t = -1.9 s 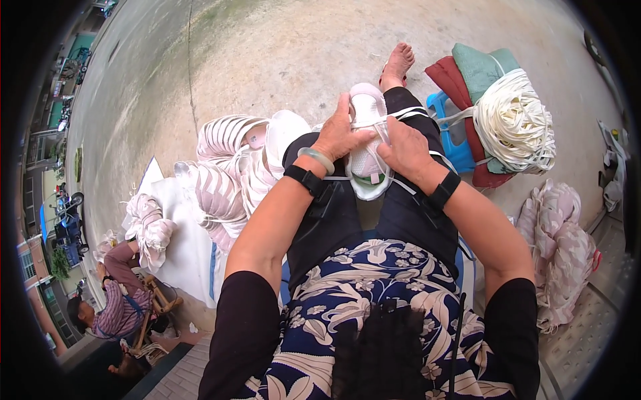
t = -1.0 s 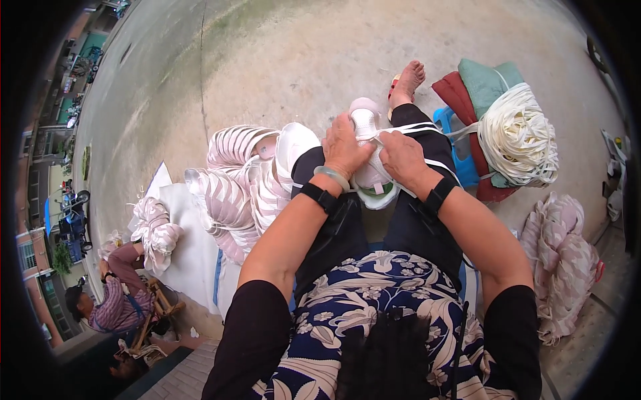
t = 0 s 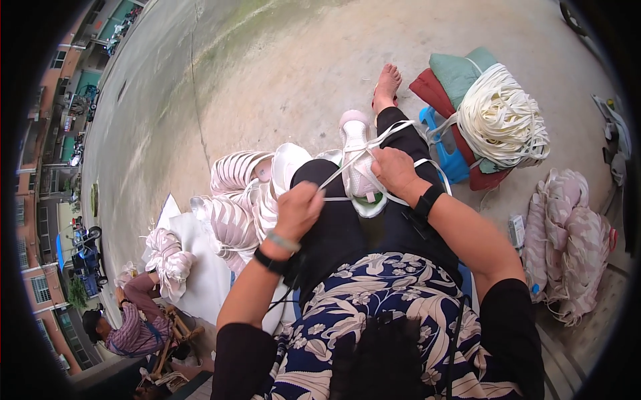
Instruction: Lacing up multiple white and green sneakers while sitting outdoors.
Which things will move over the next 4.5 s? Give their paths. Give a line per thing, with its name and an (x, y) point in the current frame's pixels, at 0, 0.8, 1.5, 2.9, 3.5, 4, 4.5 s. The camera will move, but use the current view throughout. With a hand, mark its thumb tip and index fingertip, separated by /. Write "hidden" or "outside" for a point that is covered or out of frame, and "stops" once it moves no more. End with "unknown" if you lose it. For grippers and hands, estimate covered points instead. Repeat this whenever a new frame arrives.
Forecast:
white flat shoelace: (353, 160) (314, 177) (321, 180) (323, 200) (321, 204) (309, 203) (310, 198)
left hand: (321, 192)/(313, 200) (168, 263)/(179, 267) (191, 271)/(200, 272) (231, 286)/(236, 293) (233, 291)/(238, 299) (188, 316)/(195, 321) (200, 258)/(197, 249)
right hand: (375, 163)/(378, 160) (378, 134)/(386, 145) (386, 120)/(380, 111) (368, 127)/(362, 127) (369, 139)/(368, 140) (363, 151)/(364, 147) (377, 168)/(384, 163)

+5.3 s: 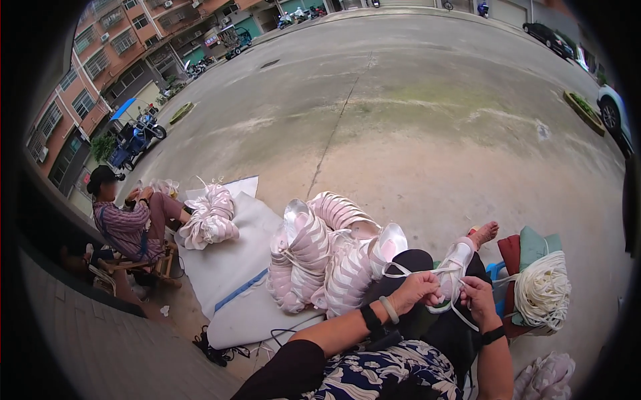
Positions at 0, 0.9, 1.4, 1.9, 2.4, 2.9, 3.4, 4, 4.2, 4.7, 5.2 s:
pink and white sneaker upper: (452, 274) (452, 274) (452, 274) (452, 274) (452, 274) (452, 274) (452, 274) (452, 274) (452, 274) (452, 274) (456, 255)
white flat shoelace: (449, 272) (440, 273) (438, 267) (437, 269) (436, 269) (435, 267) (437, 266) (488, 286) (486, 296) (473, 306) (465, 290)
left hand: (438, 284)/(437, 286) (436, 270)/(438, 271) (436, 264)/(438, 266) (433, 267)/(434, 271) (434, 267)/(434, 274) (433, 269)/(436, 273) (435, 265)/(435, 269) (476, 296)/(475, 299) (458, 306)/(451, 314) (452, 317)/(445, 324) (464, 299)/(459, 310)
right hand: (463, 285)/(460, 283) (442, 270)/(442, 272) (441, 269)/(440, 266) (445, 266)/(442, 262) (438, 267)/(436, 268) (438, 268)/(435, 268) (441, 264)/(437, 263) (533, 245)/(530, 247) (570, 244)/(569, 249) (500, 255)/(506, 253) (457, 250)/(464, 243)

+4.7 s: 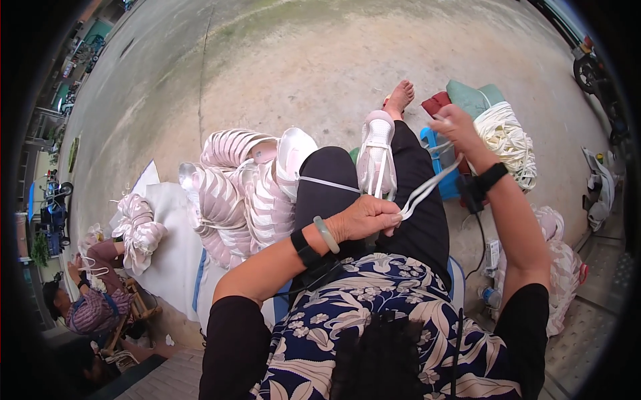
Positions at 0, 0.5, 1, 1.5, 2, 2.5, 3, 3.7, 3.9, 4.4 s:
pink and white sneaker upper: (377, 156) (365, 140) (369, 142) (373, 146) (376, 147) (377, 149) (376, 154) (369, 157) (370, 156) (371, 163)
white flat shoelace: (421, 194) (399, 185) (400, 178) (386, 178) (387, 176) (385, 174) (380, 180) (385, 193) stops
left hand: (398, 219)/(394, 228) (402, 198)/(402, 212) (421, 230)/(413, 239) (411, 228)/(403, 236) (411, 228)/(401, 237) (417, 224)/(412, 236) (406, 234)/(399, 237) (372, 200)/(371, 199) (372, 198)/(372, 196) (420, 257)/(405, 250)
right hand: (431, 122)/(438, 117) (373, 130)/(380, 118) (381, 128)/(388, 119) (388, 151)/(390, 151) (393, 152)/(400, 152) (390, 159)/(397, 167) (389, 160)/(394, 165) (388, 163)/(391, 161) (384, 166)/(389, 162) (392, 183)/(391, 180)

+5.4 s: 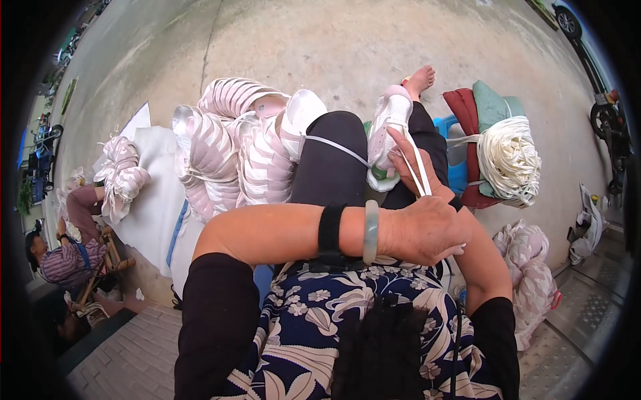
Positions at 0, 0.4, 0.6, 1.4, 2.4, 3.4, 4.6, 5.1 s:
white flat shoelace: (417, 168) (419, 174) (421, 166) (412, 142) (374, 129) (391, 122) (341, 116) (308, 96)
left hand: (456, 252)/(447, 240) (461, 252)/(451, 239) (462, 251)/(453, 240) (308, 136)/(305, 142) unknown
right hand: (390, 158)/(390, 127) (404, 174)/(400, 148) (403, 165)/(399, 141) (457, 182)/(458, 183) (394, 151)/(402, 136) (404, 142)/(407, 129) unknown

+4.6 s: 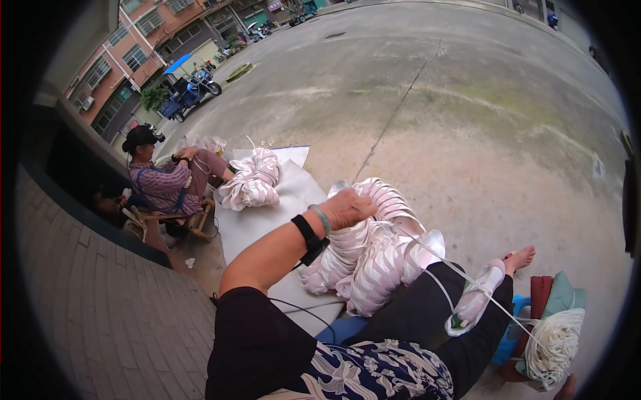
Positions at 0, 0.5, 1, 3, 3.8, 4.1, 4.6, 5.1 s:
white flat shoelace: (456, 270) (443, 244) (461, 268) (489, 293) (481, 290) stops
left hand: (365, 211)/(367, 210) (319, 146)/(319, 147) (329, 149)/(331, 150) (474, 295)/(471, 297) (471, 285)/(469, 288) (469, 282)/(465, 285) (471, 282)/(466, 284) (474, 290)/(474, 280)

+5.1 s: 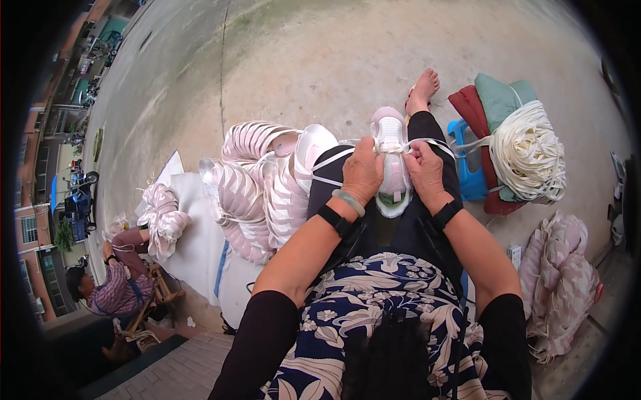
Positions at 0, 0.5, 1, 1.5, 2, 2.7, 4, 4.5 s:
pink and white sneaker upper: (392, 162) (394, 160) (403, 157) (400, 150) (400, 155) (394, 151) (394, 162) (394, 161)
white flat shoelace: (394, 148) (398, 146) (401, 148) (400, 142) (396, 145) (412, 145) (434, 177) (401, 158)
left hand: (381, 156)/(371, 146) (387, 172)/(381, 144) (386, 164)/(379, 149) (391, 163)/(383, 141) (391, 162)/(387, 154) (391, 161)/(390, 156) (387, 164)/(371, 140) (382, 149)/(375, 143)
right hand: (404, 156)/(411, 147) (404, 161)/(410, 150) (420, 159)/(418, 140) (418, 149)/(416, 132) (419, 151)/(413, 132) (395, 157)/(396, 154) (502, 230)/(505, 229) (417, 173)/(417, 162)

